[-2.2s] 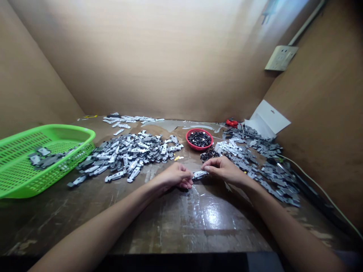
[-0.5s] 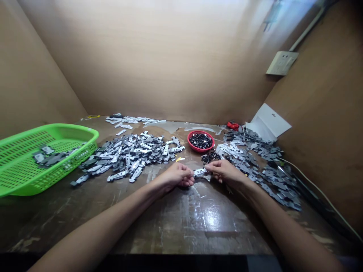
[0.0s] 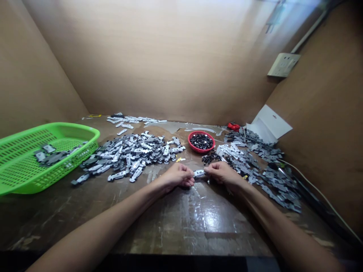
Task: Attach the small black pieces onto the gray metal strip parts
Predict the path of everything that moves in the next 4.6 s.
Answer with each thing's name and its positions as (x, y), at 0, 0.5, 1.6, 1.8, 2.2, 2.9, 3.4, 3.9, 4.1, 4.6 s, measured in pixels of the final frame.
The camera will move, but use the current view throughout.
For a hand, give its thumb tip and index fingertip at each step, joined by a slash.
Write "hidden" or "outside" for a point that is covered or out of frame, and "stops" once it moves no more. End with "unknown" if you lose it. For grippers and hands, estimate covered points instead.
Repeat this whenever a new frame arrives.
gray metal strip: (199, 176) (198, 171) (191, 155) hidden hidden hidden hidden hidden hidden hidden
white cover plate: (199, 173) (199, 170) (194, 153) hidden hidden hidden hidden hidden hidden hidden
left hand: (198, 174)/(195, 178) (201, 171)/(199, 174) (189, 154)/(189, 155) (174, 144)/(181, 145) (194, 160)/(197, 160) (196, 161)/(199, 162) (196, 163)/(199, 164) (203, 173)/(200, 170) (198, 167)/(193, 167) (198, 171)/(193, 172)
right hand: (206, 168)/(209, 176) (207, 163)/(203, 171) (216, 155)/(212, 156) (239, 152)/(236, 149) (241, 148)/(239, 147) (245, 160)/(241, 158) (243, 159)/(240, 159) (202, 170)/(198, 169) (212, 161)/(209, 160) (215, 165)/(213, 164)

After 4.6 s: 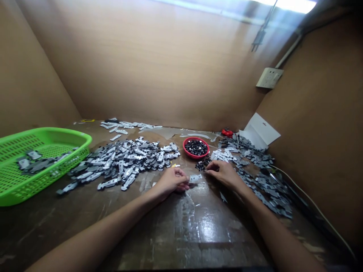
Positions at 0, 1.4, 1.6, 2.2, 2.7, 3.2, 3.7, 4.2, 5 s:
right hand: (209, 172)/(208, 170) (203, 176)/(206, 182) (203, 174)/(206, 180) (203, 170)/(202, 168) (208, 166)/(205, 166) (196, 180)/(193, 179) (195, 182)/(191, 181) (221, 158)/(218, 156) (227, 158)/(224, 157)

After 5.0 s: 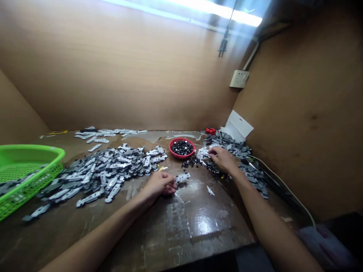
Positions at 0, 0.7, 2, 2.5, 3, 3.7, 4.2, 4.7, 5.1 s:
left hand: (178, 179)/(176, 184) (178, 179)/(176, 184) (178, 175)/(175, 180) (175, 173)/(173, 176) (167, 166)/(168, 163) (177, 174)/(176, 174) (178, 177)/(177, 175) (182, 182)/(181, 182) (181, 182)/(181, 180)
right hand: (210, 155)/(208, 154) (188, 173)/(189, 172) (188, 171)/(191, 177) (188, 166)/(190, 172) (220, 170)/(222, 169) (185, 177)/(182, 175) (197, 167)/(195, 167) (188, 171)/(186, 171) (186, 180)/(183, 180)

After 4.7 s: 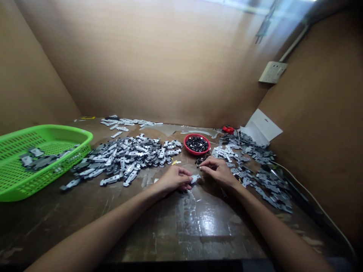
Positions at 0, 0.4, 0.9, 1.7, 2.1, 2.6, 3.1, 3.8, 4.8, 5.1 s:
white cover plate: hidden hidden hidden hidden hidden hidden hidden hidden (221, 156) (209, 164)
left hand: (196, 179)/(194, 178) (195, 178)/(194, 176) (195, 177)/(193, 176) (191, 172)/(188, 176) (189, 175)/(187, 178) stops
right hand: (203, 168)/(201, 168) (201, 178)/(198, 176) (203, 170)/(200, 170) (203, 166)/(204, 172) (201, 167)/(198, 166) (195, 177)/(192, 177) (196, 175)/(191, 174) (225, 156)/(225, 159) (223, 151)/(219, 150) (213, 170)/(207, 158)

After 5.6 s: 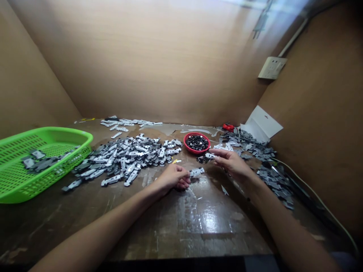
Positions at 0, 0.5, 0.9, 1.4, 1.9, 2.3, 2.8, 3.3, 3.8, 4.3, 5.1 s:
gray metal strip: (196, 173) (196, 173) (195, 175) (195, 175) (195, 177) (195, 174) (195, 172) (195, 168) (194, 163) hidden hidden
white cover plate: (210, 156) (201, 161) (197, 171) (196, 172) (196, 174) (195, 171) (195, 170) (196, 167) (195, 161) hidden hidden
left hand: (192, 174)/(189, 178) (193, 174)/(189, 178) (193, 174)/(190, 179) (193, 174)/(190, 179) (194, 175)/(190, 179) (193, 173)/(190, 177) (193, 172)/(190, 175) (192, 169)/(189, 173) (189, 165)/(187, 168) (191, 166)/(191, 164) (195, 169)/(190, 171)
right hand: (214, 159)/(210, 151) (210, 161)/(206, 159) (203, 169)/(203, 167) (203, 169)/(202, 167) (202, 170)/(202, 169) (202, 168)/(200, 166) (201, 167)/(204, 172) (206, 160)/(203, 169) (213, 157)/(210, 162) (234, 160)/(231, 158) (213, 159)/(210, 158)

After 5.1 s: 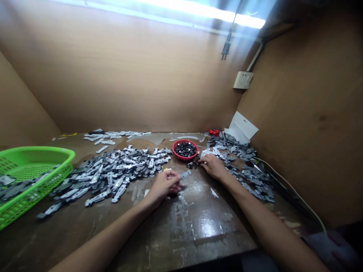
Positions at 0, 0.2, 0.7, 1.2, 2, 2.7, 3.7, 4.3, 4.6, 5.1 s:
right hand: (202, 165)/(199, 163) (203, 164)/(202, 164) (198, 167)/(196, 167) (192, 176)/(189, 177) (194, 179)/(191, 176) (191, 179)/(190, 179) (191, 173)/(194, 178) (203, 161)/(201, 159) (205, 162)/(202, 162) (204, 163)/(202, 163)

